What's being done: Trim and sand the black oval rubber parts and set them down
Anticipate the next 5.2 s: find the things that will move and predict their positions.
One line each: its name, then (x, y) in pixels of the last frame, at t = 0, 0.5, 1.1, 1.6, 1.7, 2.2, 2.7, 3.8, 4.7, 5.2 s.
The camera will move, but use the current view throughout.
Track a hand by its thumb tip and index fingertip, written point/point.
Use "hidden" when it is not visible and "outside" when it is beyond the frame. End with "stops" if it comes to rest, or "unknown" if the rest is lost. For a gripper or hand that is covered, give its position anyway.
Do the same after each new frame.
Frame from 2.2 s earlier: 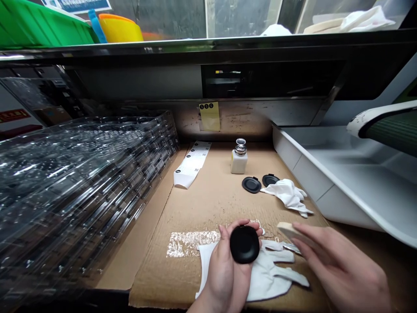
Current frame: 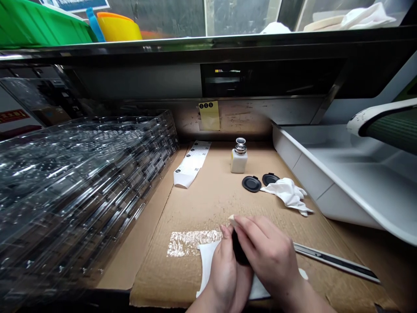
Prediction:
black oval rubber part: (241, 247) (246, 246) (244, 245) (245, 244) (246, 245) (246, 246) (247, 246) (246, 233) (203, 217) (183, 210)
beige half-round sanding pad: (236, 223) (294, 229) (264, 249) (281, 239) (298, 226) (290, 217) (304, 235) stops
right hand: (244, 229)/(235, 218) (294, 235)/(290, 221) (271, 250)/(262, 237) (285, 251)/(277, 237) (299, 237)/(292, 222) (292, 224)/(283, 213) (250, 242)/(248, 213) (266, 241)/(258, 236) unknown

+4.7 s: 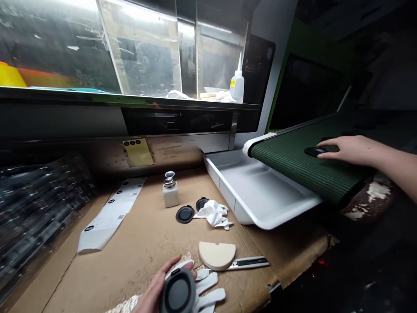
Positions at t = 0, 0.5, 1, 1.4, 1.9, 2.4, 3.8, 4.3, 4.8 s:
black oval rubber part: (115, 294) (83, 298) (81, 294) (73, 303) stops
black oval rubber part: hidden hidden hidden (169, 306) (169, 299) (168, 308) (167, 301) (162, 303) (162, 299)
beige half-round sanding pad: (217, 255) (217, 255) (217, 255) (217, 255) (217, 255) (217, 255) (210, 257) (211, 244) (211, 244)
utility knife: (246, 263) (246, 263) (246, 263) (246, 263) (246, 263) hidden hidden (233, 275) (187, 297)
crumpled white cloth: (214, 214) (214, 214) (214, 214) (214, 214) (198, 221) (159, 284) (218, 222) stops

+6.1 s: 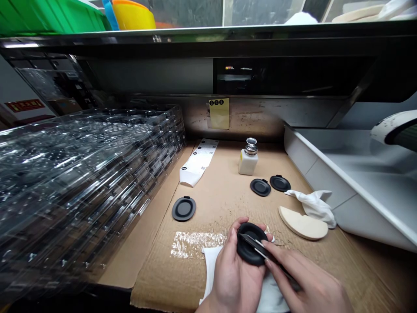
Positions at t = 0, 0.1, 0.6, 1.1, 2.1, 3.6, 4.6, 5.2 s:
black oval rubber part: (251, 243) (252, 244) (252, 243) (253, 244) (259, 251) (260, 252) (259, 247) (262, 254)
beige half-round sanding pad: (303, 224) (303, 224) (303, 224) (303, 224) (306, 224) (280, 265) (257, 260) (295, 248)
utility knife: (270, 258) (271, 259) (271, 260) (272, 261) hidden (374, 279) stops
left hand: (235, 228)/(243, 221) (236, 228)/(243, 221) (236, 229)/(244, 221) (235, 227)/(245, 221) (240, 230)/(257, 223) (242, 229)/(260, 228) stops
right hand: (272, 268)/(262, 248) (272, 268)/(263, 249) (273, 269)/(262, 249) (274, 269)/(264, 248) (309, 231)/(293, 211) (296, 278)/(275, 261) (272, 266)/(255, 255) (300, 264)/(286, 247)

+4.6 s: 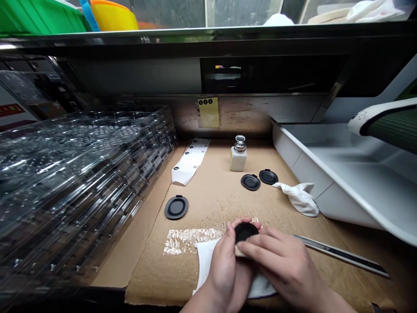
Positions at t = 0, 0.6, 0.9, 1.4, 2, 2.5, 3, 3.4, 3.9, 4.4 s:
black oval rubber part: (246, 237) (249, 243) (247, 242) (248, 242) (250, 244) (250, 242) (251, 245) stops
beige half-round sanding pad: (244, 250) (278, 236) (248, 245) (247, 252) (254, 256) (259, 252) (258, 235) (242, 219) (306, 233) (276, 244)
right hand: (257, 253)/(242, 245) (282, 249)/(270, 235) (258, 254)/(247, 239) (260, 262)/(245, 248) (270, 271)/(253, 254) (274, 268)/(257, 249) (268, 246)/(254, 232) (250, 221)/(243, 211) (307, 243)/(304, 226) (295, 271)/(280, 250)

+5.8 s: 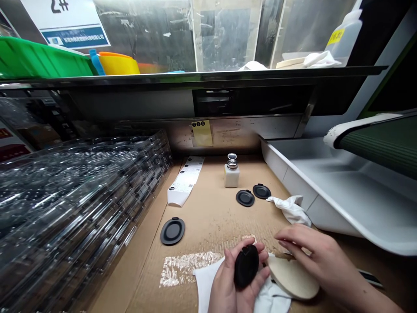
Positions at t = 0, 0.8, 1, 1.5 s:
black oval rubber part: (246, 266) (251, 274) (253, 276) (253, 277)
left hand: (227, 245)/(250, 241) (233, 253)/(254, 240) (232, 249)/(252, 239) (229, 245)/(254, 237)
right hand: (283, 241)/(275, 242) (264, 258)/(253, 255) (256, 247)/(250, 254) (252, 247)/(246, 254)

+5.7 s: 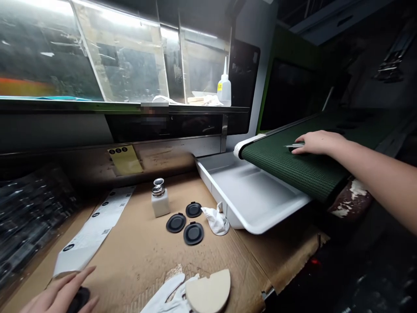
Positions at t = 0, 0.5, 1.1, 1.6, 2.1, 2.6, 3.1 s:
black oval rubber part: (298, 145) (264, 160) outside outside outside outside outside
utility knife: (297, 146) (269, 157) outside outside outside outside outside
right hand: (293, 135)/(296, 138) (260, 168)/(257, 151) outside/(169, 296) outside/(186, 305) outside/(178, 310) outside (199, 312)/(180, 305)

